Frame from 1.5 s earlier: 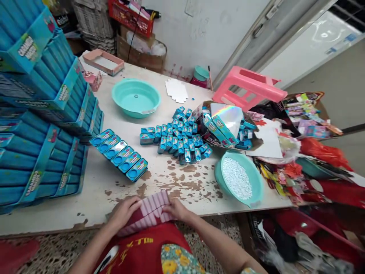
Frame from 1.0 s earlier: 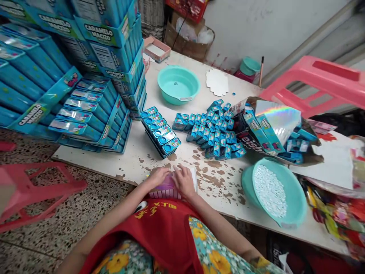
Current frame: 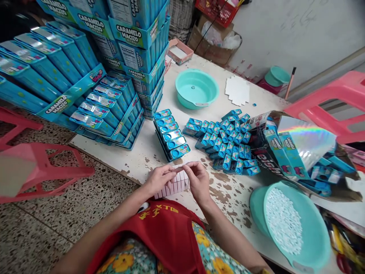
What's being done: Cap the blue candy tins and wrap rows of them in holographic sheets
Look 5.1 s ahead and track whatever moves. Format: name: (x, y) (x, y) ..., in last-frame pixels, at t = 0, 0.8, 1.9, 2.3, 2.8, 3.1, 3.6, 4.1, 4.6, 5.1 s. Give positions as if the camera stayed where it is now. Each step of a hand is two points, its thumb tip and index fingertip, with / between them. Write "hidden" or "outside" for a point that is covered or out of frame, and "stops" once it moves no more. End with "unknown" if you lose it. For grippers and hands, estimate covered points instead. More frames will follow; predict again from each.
holographic sticker sheet: (173, 184) (173, 184) (174, 181) (177, 178) (177, 178) (177, 178) (177, 179) (175, 174) stops
left hand: (177, 173)/(176, 176) (170, 156)/(167, 157) (166, 167)/(167, 169) (175, 163)/(174, 167) (169, 144)/(166, 142) (168, 148)/(164, 147) (165, 170)/(167, 173) (161, 162)/(164, 161) (166, 141)/(166, 139) (160, 143)/(157, 142)
right hand: (185, 166)/(186, 168) (186, 147)/(191, 146) (179, 178)/(178, 180) (180, 159)/(183, 162) (179, 140)/(181, 140) (183, 136)/(185, 136) (171, 174)/(170, 166) (175, 174)/(175, 176) (174, 135)/(176, 135) (181, 128)/(183, 128)

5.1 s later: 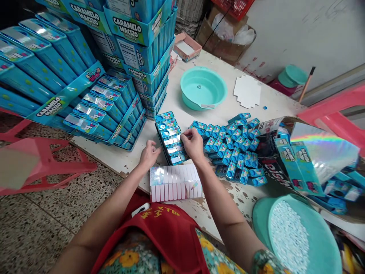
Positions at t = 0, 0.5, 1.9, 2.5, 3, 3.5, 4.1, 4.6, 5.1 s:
holographic sticker sheet: (176, 183) (176, 186) (175, 188) (174, 186) (175, 187) (164, 187) (169, 188) stops
left hand: (160, 148)/(157, 147) (161, 173)/(162, 177) (159, 175)/(158, 176) (157, 172)/(158, 174) (160, 173)/(161, 175) (155, 167)/(159, 163) (155, 174)/(155, 170) (154, 172)/(155, 171) (152, 171)/(154, 171)
right hand: (183, 134)/(185, 134) (167, 185)/(168, 174) (164, 181)/(164, 172) (166, 185)/(164, 183) (163, 186)/(162, 176) (171, 182)/(172, 184) (174, 179)/(176, 178) (161, 182)/(164, 171) (159, 187)/(159, 187)

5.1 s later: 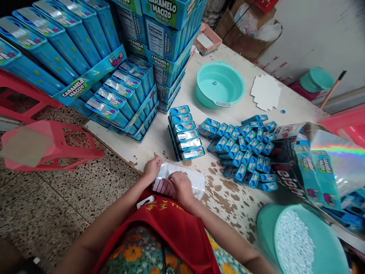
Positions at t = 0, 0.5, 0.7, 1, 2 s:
left hand: (160, 163)/(162, 164) (175, 159)/(175, 163) (175, 134)/(175, 132) (176, 128)/(174, 126) unknown
right hand: (168, 179)/(168, 179) (184, 156)/(185, 158) (186, 129)/(186, 131) (187, 123)/(190, 123) (165, 170)/(165, 162)

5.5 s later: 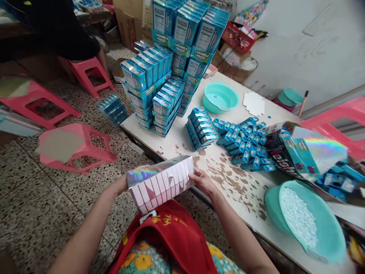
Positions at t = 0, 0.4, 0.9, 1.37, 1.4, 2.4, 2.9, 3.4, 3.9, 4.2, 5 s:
holographic sticker sheet: (161, 183) (170, 182) (189, 183) (204, 178) (205, 178) (208, 171) (209, 174) (206, 171) (206, 171) (205, 172) (210, 172)
right hand: (190, 176)/(186, 172) (196, 190)/(193, 189) (215, 183)/(212, 182) (221, 178)/(218, 175) (222, 177)/(219, 175) (226, 166)/(224, 170) (227, 167)/(226, 173) (226, 165)/(225, 171) (225, 165)/(224, 170) (224, 166)/(224, 170) (231, 167)/(227, 168)

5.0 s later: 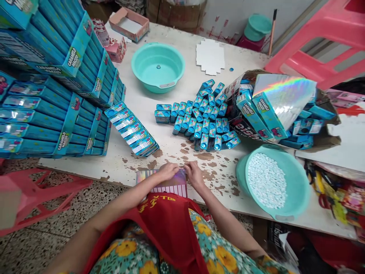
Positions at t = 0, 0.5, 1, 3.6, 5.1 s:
holographic sticker sheet: (164, 182) (165, 183) (160, 189) stops
tray of blue candy tins: (131, 129) (131, 129) (131, 129) outside outside
tray of blue candy tins: hidden hidden hidden (108, 140) (136, 136)
left hand: (178, 169)/(177, 173) (178, 168)/(177, 173) (176, 168)/(177, 171) outside (133, 140)/(136, 135)
right hand: (185, 166)/(183, 167) (184, 180)/(182, 177) (179, 163)/(181, 166) outside/(29, 87) (144, 136)/(142, 136)

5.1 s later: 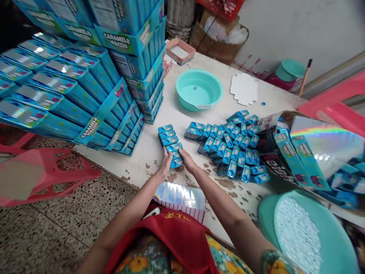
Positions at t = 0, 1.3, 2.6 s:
left hand: (171, 151)/(170, 146) (188, 185)/(187, 189) (172, 166)/(171, 164)
right hand: (180, 149)/(175, 147) (193, 199)/(189, 194) (181, 162)/(185, 161)

